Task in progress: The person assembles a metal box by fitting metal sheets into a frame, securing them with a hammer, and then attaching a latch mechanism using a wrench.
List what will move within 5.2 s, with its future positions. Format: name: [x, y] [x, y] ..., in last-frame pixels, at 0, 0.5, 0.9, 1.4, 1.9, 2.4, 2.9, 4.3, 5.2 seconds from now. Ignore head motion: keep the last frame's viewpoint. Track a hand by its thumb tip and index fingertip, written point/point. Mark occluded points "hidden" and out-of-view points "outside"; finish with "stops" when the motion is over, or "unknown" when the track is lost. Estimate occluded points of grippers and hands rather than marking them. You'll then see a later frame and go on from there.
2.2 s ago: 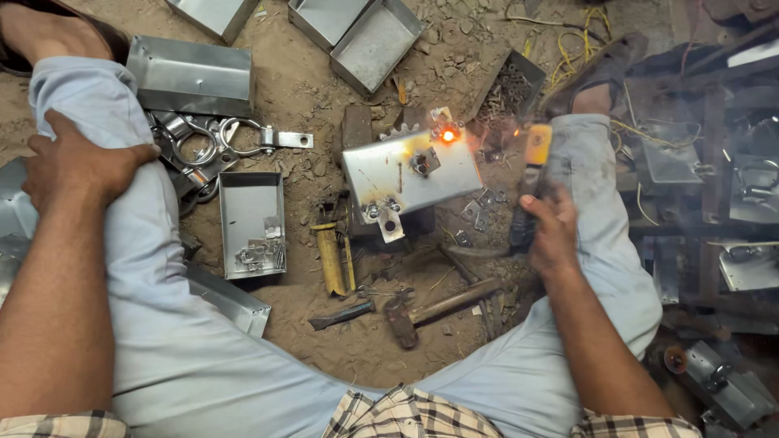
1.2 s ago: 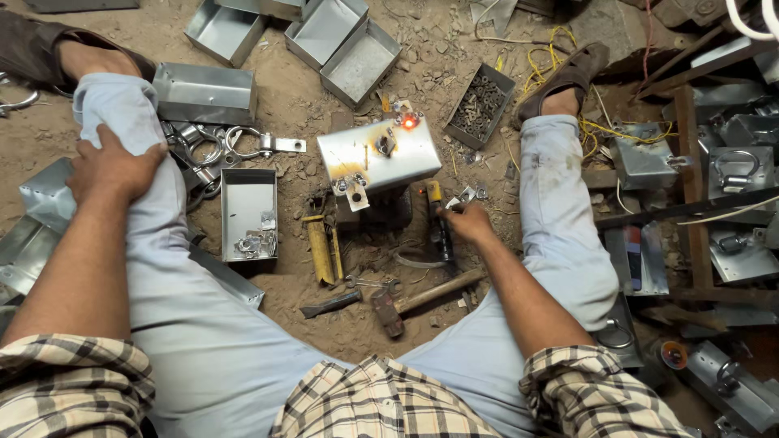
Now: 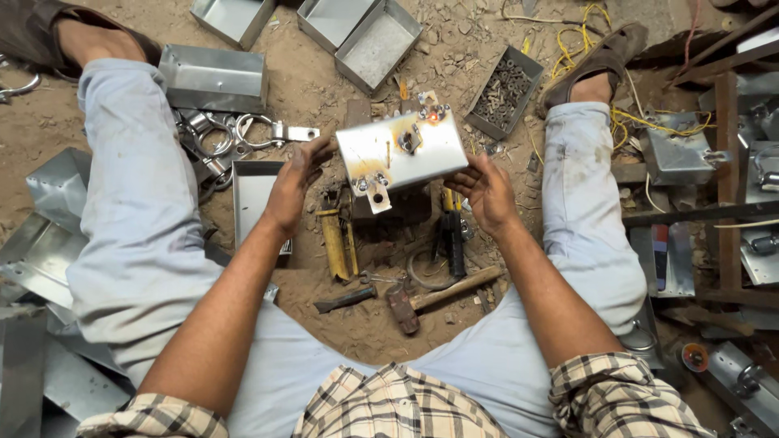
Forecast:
galvanized metal box with welded latch tabs: [402, 151] [404, 151] [404, 151] [390, 185] [417, 246] [411, 207] [398, 215] [420, 126] [417, 131]
left hand: [294, 145]/[327, 135] [303, 148]/[332, 134] [310, 149]/[335, 134] [276, 138]/[309, 132] [231, 118]/[267, 98] [219, 119]/[263, 92] [221, 122]/[260, 95] [399, 157]/[395, 146] [400, 167]/[393, 160]
right hand: [487, 153]/[458, 156] [476, 161]/[456, 160] [484, 155]/[461, 155] [450, 187]/[449, 177] [433, 234]/[429, 228] [496, 230]/[491, 217] [468, 196]/[459, 195] [476, 223]/[474, 221] [447, 297]/[442, 291]

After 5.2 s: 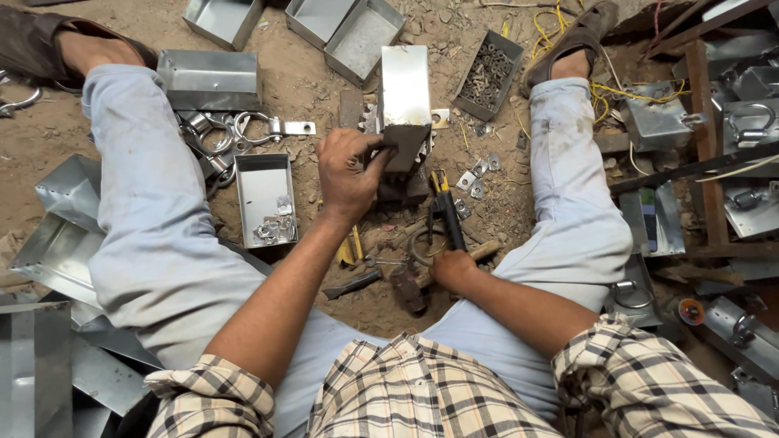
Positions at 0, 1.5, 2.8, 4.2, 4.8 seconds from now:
wooden-handled hammer: [441, 274] [435, 277] [469, 156] [446, 155] [451, 166]
left hand: [392, 149]/[384, 142] [401, 153]/[392, 138] [406, 143]/[396, 138] stops
right hand: [447, 280]/[442, 274] [435, 287]/[432, 277] [481, 145]/[474, 174] [471, 138]/[462, 176] [470, 148]/[459, 186]

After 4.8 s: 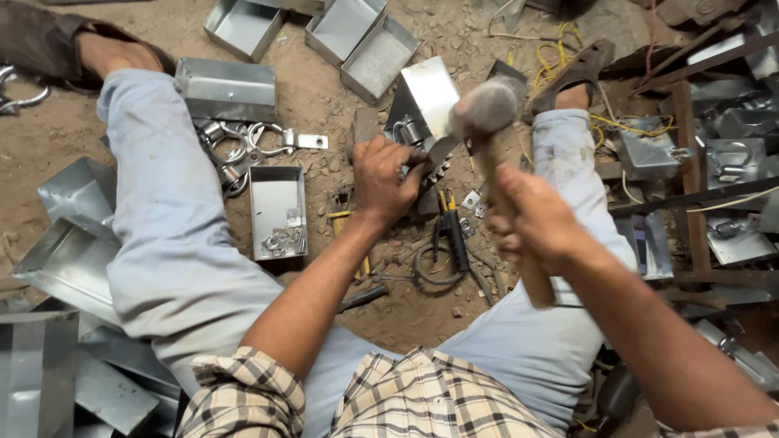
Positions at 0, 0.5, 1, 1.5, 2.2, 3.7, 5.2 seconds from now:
galvanized metal box with welded latch tabs: [426, 114] [419, 115] [420, 115] [422, 115] [423, 112] [419, 108] [374, 148]
wooden-handled hammer: [505, 180] [506, 181] [514, 170] [509, 176] [540, 169] [481, 193] [517, 237]
left hand: [429, 159]/[419, 158] [422, 160]/[413, 161] [424, 158]/[414, 158] [423, 159]/[415, 159] [423, 159]/[414, 160] [423, 158]/[415, 158] [392, 137]/[385, 137]
right hand: [502, 165]/[488, 200] [514, 171]/[488, 206] [521, 168]/[493, 198] [503, 168]/[490, 194] [548, 155]/[521, 189] [480, 176]/[462, 202] [532, 225]/[499, 239]

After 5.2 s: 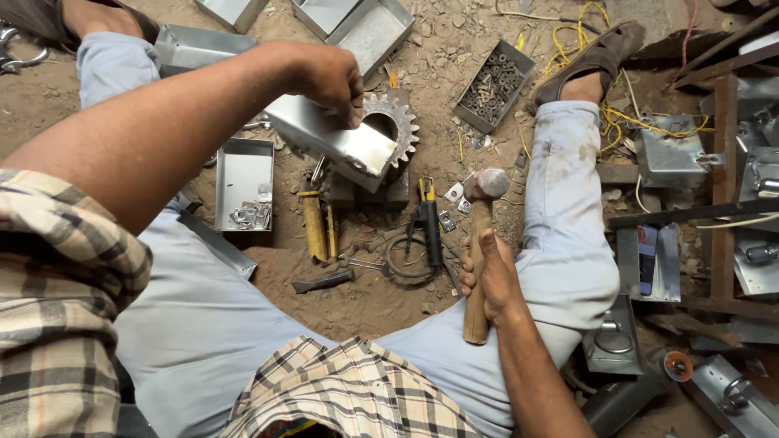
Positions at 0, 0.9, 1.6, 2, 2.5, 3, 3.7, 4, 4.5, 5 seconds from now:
galvanized metal box with welded latch tabs: [333, 134] [349, 125] [350, 121] [355, 125] [347, 130] [345, 125] [367, 108] [374, 119] [371, 127] [368, 130]
wooden-handled hammer: [481, 243] [446, 205] [442, 204] [445, 197] [430, 202] [428, 203] [462, 217] [463, 213] stops
left hand: [353, 124]/[346, 123] [374, 113]/[382, 93] [374, 110]/[387, 85] [372, 115]/[388, 84] [366, 117]/[377, 93] [374, 114]/[385, 100] [359, 103]/[366, 98] [357, 144]/[358, 142] [378, 97]/[381, 93] [360, 77]/[354, 85]
right hand: [492, 231]/[467, 244] [463, 188]/[429, 217] [450, 185]/[433, 216] [454, 182]/[438, 211] [434, 184]/[419, 210] [431, 187]/[421, 212] [468, 193]/[450, 214] [469, 192]/[451, 212] stops

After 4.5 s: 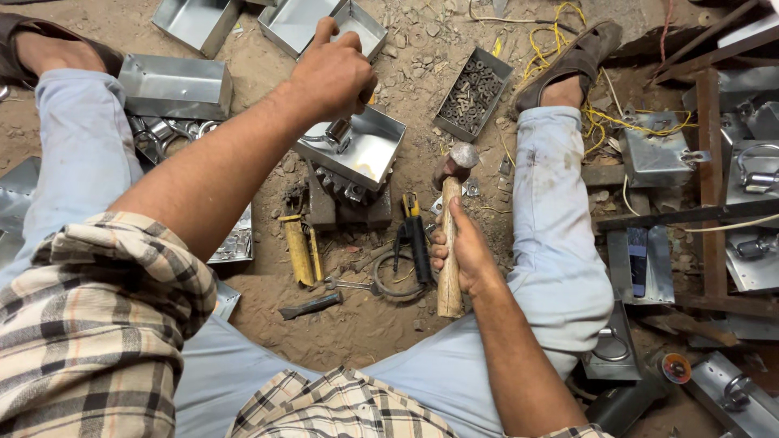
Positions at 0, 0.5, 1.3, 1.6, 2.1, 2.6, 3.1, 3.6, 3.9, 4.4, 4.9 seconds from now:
galvanized metal box with welded latch tabs: [351, 140] [347, 145] [320, 130] [316, 124] [311, 127] [311, 128] [318, 128] [315, 126] [317, 129] [317, 129] [318, 123]
wooden-handled hammer: [452, 221] [454, 216] [448, 218] [447, 220] [419, 208] [419, 210] [423, 210] [427, 203] [438, 196] [442, 221] [449, 244]
left hand: [355, 108]/[358, 103] [334, 91]/[329, 100] [316, 133]/[307, 146] [303, 198]/[268, 224] [323, 157]/[316, 150] [313, 171]/[309, 126] [320, 179]/[317, 128] [314, 177]/[310, 148] [315, 169]/[300, 172] [303, 169]/[303, 173] [320, 139]/[321, 142]
right hand: [458, 199]/[441, 221] [460, 195]/[442, 216] [452, 197]/[436, 219] [452, 198]/[436, 221] [420, 196]/[409, 220] [416, 191]/[412, 216] [416, 189]/[417, 219] [424, 179]/[423, 211] [440, 180]/[431, 208] [452, 196]/[430, 226] [458, 215]/[441, 240]

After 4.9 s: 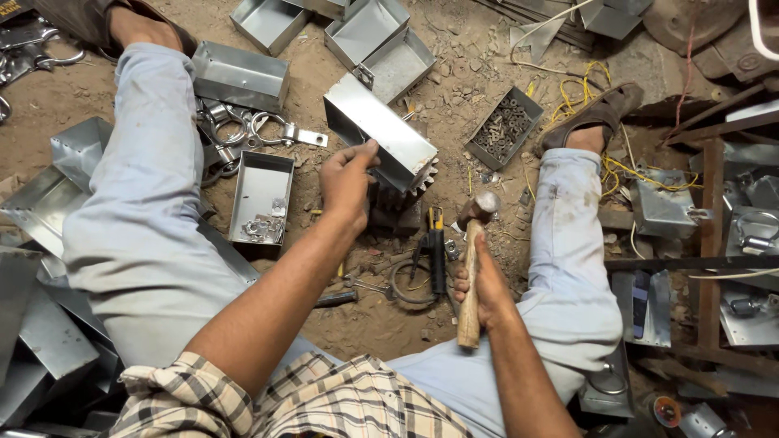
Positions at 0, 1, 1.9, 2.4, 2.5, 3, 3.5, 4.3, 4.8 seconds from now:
galvanized metal box with welded latch tabs: [380, 131] [385, 132] [394, 143] [394, 143] [394, 143] [394, 143] [394, 151] [404, 135] [411, 133]
wooden-handled hammer: [472, 262] [469, 259] [470, 261] [468, 243] [456, 239] [471, 254] [482, 264] [473, 263] [470, 262]
left hand: [373, 147]/[372, 150] [380, 133]/[373, 126] [417, 105]/[427, 89] [325, 166]/[310, 172] [330, 166]/[321, 165] [415, 113]/[419, 106] [411, 144]/[413, 147] [384, 167]/[376, 154] [307, 117]/[326, 100]
right hand: [485, 235]/[464, 257] [477, 233]/[458, 256] [478, 238]/[458, 259] [480, 227]/[455, 252] [463, 223]/[444, 248] [489, 232]/[458, 257] [511, 238]/[471, 261] [499, 236]/[463, 260] [492, 235]/[461, 262]

